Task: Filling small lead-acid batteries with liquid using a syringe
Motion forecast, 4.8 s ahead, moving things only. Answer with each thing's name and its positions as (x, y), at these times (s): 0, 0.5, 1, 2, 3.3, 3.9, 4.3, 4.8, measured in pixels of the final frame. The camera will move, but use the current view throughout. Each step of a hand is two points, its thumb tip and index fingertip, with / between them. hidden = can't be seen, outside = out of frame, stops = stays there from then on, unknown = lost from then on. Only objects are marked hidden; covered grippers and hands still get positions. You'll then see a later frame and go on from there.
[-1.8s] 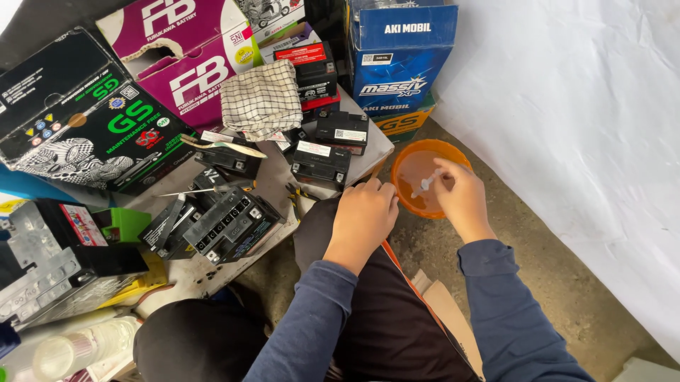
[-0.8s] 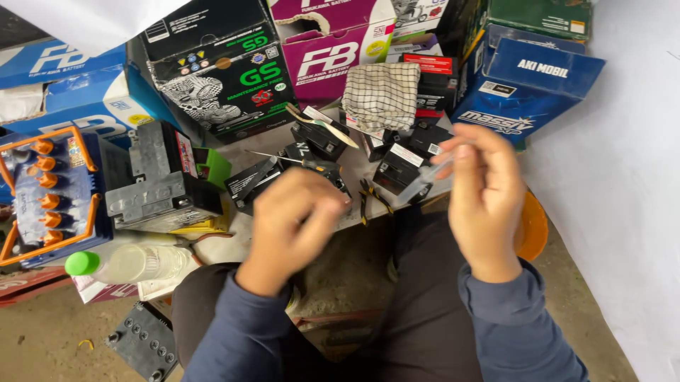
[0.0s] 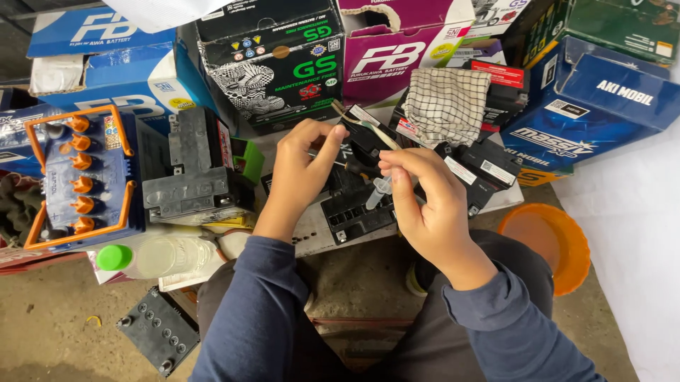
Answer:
clear plastic syringe: (384, 187) (379, 192) (375, 198) (370, 204) stops
left hand: (341, 128)/(345, 135) (360, 134)/(361, 142) (367, 147)/(369, 152) (364, 153)/(370, 152) stops
right hand: (398, 167)/(382, 152) (375, 199)/(375, 160) (371, 208)/(368, 172) (403, 197)/(371, 189) stops

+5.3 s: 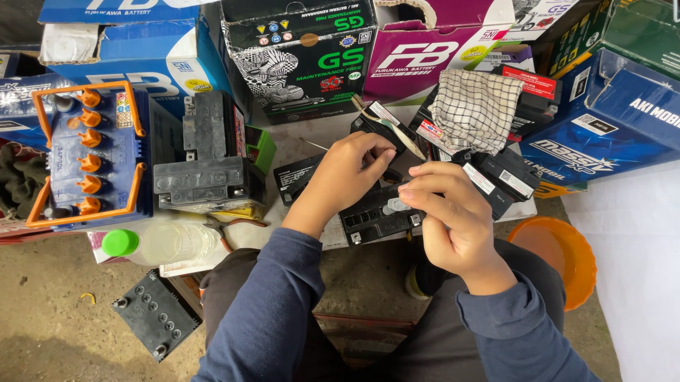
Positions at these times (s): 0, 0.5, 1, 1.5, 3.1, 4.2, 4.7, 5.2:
right hand: (438, 196)/(401, 193) (443, 199)/(401, 193) (443, 196)/(400, 194) (440, 191)/(399, 197) (435, 188)/(396, 198) (433, 185)/(397, 200) stops

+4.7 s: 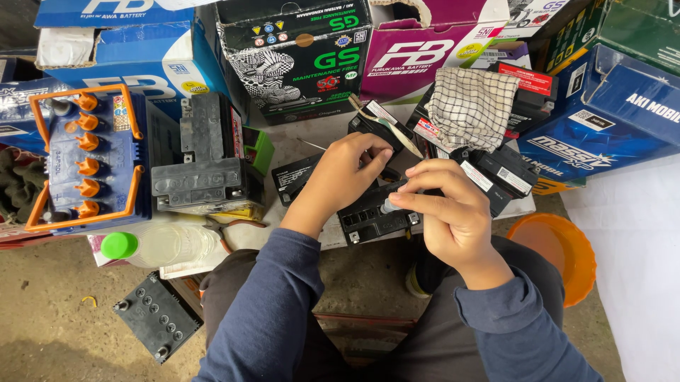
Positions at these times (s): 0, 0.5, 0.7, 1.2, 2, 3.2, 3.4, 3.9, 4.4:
right hand: (427, 183)/(392, 199) (426, 183)/(391, 199) (424, 182)/(390, 199) (423, 182)/(389, 199) (424, 183)/(389, 200) (419, 185)/(385, 200) (404, 200)/(379, 200) (383, 209)/(381, 199) (384, 211)/(381, 193)

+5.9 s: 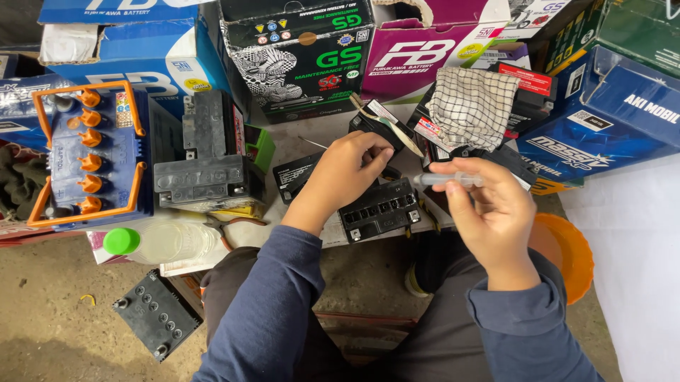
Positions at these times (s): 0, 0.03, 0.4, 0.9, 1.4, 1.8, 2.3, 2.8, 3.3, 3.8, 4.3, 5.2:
clear plastic syringe: (448, 179) (456, 178) (559, 177) (563, 268) (550, 273) (546, 274) (543, 274) (532, 270) (530, 271) (536, 269) stops
left hand: (386, 152)/(390, 149) (386, 152)/(389, 149) (387, 154)/(387, 156) (386, 155)/(389, 158) (388, 157)/(392, 154) (416, 164)/(425, 162) (531, 281)/(547, 277) (557, 309)/(576, 300) (559, 304)/(569, 289) (533, 284)/(530, 275) (523, 274)/(537, 271) (505, 274)/(534, 266)
right hand: (449, 184)/(455, 161) (455, 183)/(460, 162) (574, 182)/(576, 172) (576, 266)/(579, 259) (554, 276)/(559, 273) (547, 280)/(550, 276) (545, 278)/(538, 279) (533, 278)/(533, 275) (530, 281)/(531, 276) (539, 278)/(535, 274) (537, 276)/(537, 269) (544, 277)/(569, 264)

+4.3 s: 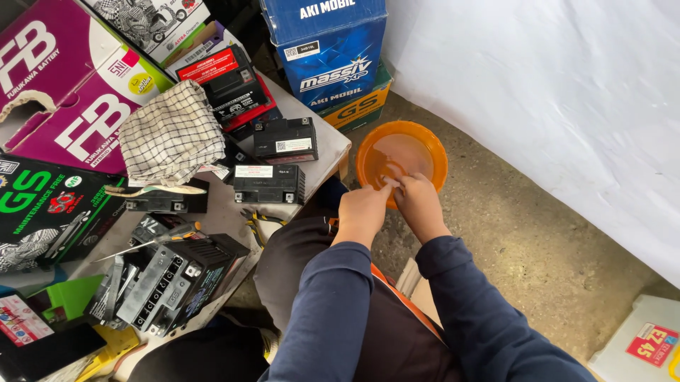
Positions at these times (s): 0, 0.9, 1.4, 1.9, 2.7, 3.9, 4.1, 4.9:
right hand: (400, 187)/(398, 180) (399, 187)/(404, 163) (397, 189)/(405, 183) (397, 190)/(407, 189) (399, 196)/(411, 192) (406, 202)/(419, 199) (407, 202)/(419, 200) (410, 205)/(423, 204)

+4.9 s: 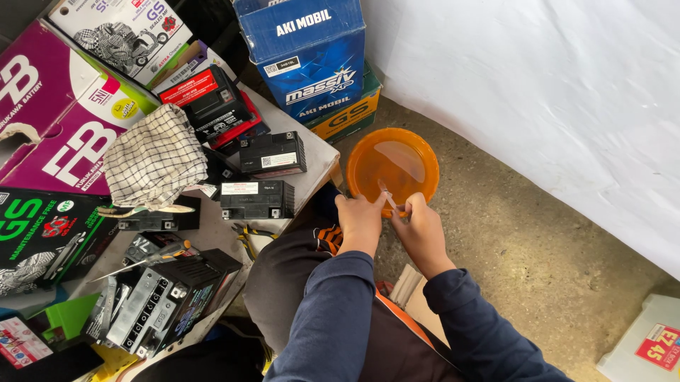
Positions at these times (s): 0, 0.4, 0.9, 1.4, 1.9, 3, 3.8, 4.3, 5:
clear plastic syringe: (389, 198) (395, 197) (397, 187) (380, 203) (332, 186) (153, 341) (112, 329) (62, 319) (70, 320)
left hand: (361, 222)/(383, 194) (362, 219)/(384, 189) (359, 201)/(361, 180) (352, 207)/(351, 192) (332, 239)/(333, 215) (185, 342)/(132, 308) outside/(51, 355) (143, 378)/(98, 326) (124, 350)/(125, 308)
right hand: (398, 215)/(410, 214) (403, 204)/(412, 207) (404, 189)/(414, 181) (391, 196)/(398, 183) (347, 178)/(345, 160) (147, 329)/(97, 291) (105, 352)/(100, 347) (61, 330)/(62, 334) (53, 323)/(104, 336)

